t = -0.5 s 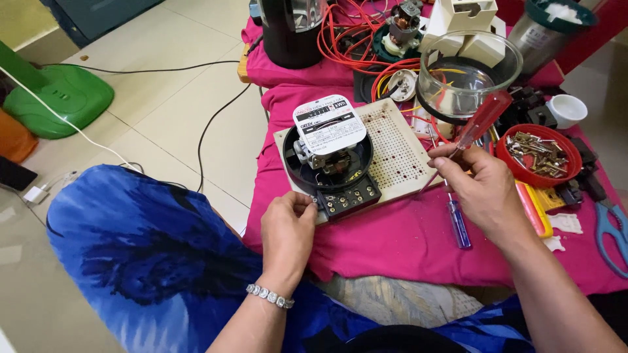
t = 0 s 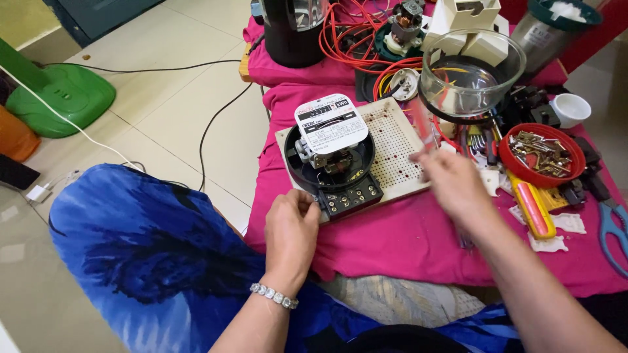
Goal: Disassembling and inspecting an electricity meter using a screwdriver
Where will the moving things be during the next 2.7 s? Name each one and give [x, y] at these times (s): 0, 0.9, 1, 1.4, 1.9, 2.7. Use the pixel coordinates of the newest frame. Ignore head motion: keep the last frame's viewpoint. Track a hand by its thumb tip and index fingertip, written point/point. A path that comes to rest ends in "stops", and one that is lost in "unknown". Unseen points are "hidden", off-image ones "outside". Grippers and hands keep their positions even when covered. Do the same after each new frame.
red-handled screwdriver: [428, 137] [392, 158] stops
right hand: [419, 158]/[417, 177] [389, 188]/[386, 182] stops

